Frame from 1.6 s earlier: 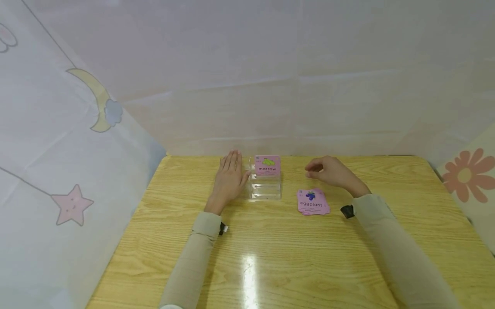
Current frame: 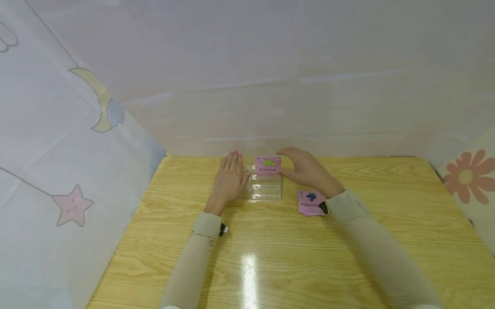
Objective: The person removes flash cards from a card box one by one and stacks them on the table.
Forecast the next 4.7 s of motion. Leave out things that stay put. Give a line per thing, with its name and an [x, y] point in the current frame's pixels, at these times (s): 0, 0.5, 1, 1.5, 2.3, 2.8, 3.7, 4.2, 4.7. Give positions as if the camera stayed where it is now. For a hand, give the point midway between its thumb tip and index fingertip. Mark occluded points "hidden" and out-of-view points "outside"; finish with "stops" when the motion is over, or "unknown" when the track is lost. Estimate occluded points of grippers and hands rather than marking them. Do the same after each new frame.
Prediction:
right hand: [283, 164] [273, 164] [270, 160] [269, 162] [268, 160] [269, 159] [270, 154] [280, 152] unknown

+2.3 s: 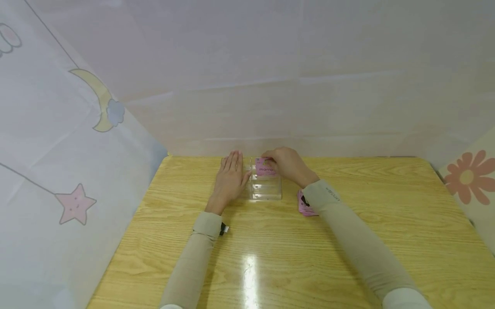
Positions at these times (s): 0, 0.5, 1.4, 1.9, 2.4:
pink marrow flash card: [267, 167] [267, 167] [268, 162] [274, 159] hidden
right hand: [269, 160] [270, 159] [271, 154] [280, 152] unknown

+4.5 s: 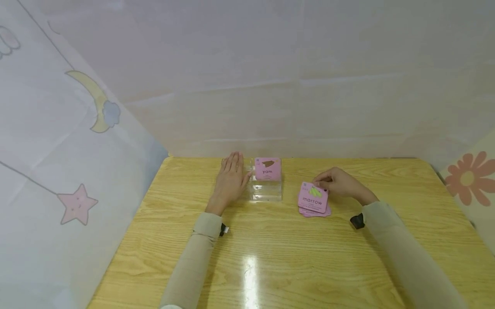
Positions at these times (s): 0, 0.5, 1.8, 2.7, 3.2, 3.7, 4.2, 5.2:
right hand: [320, 185] [319, 188] [318, 190] [318, 182] [313, 176] [303, 166] [290, 161] [274, 163]

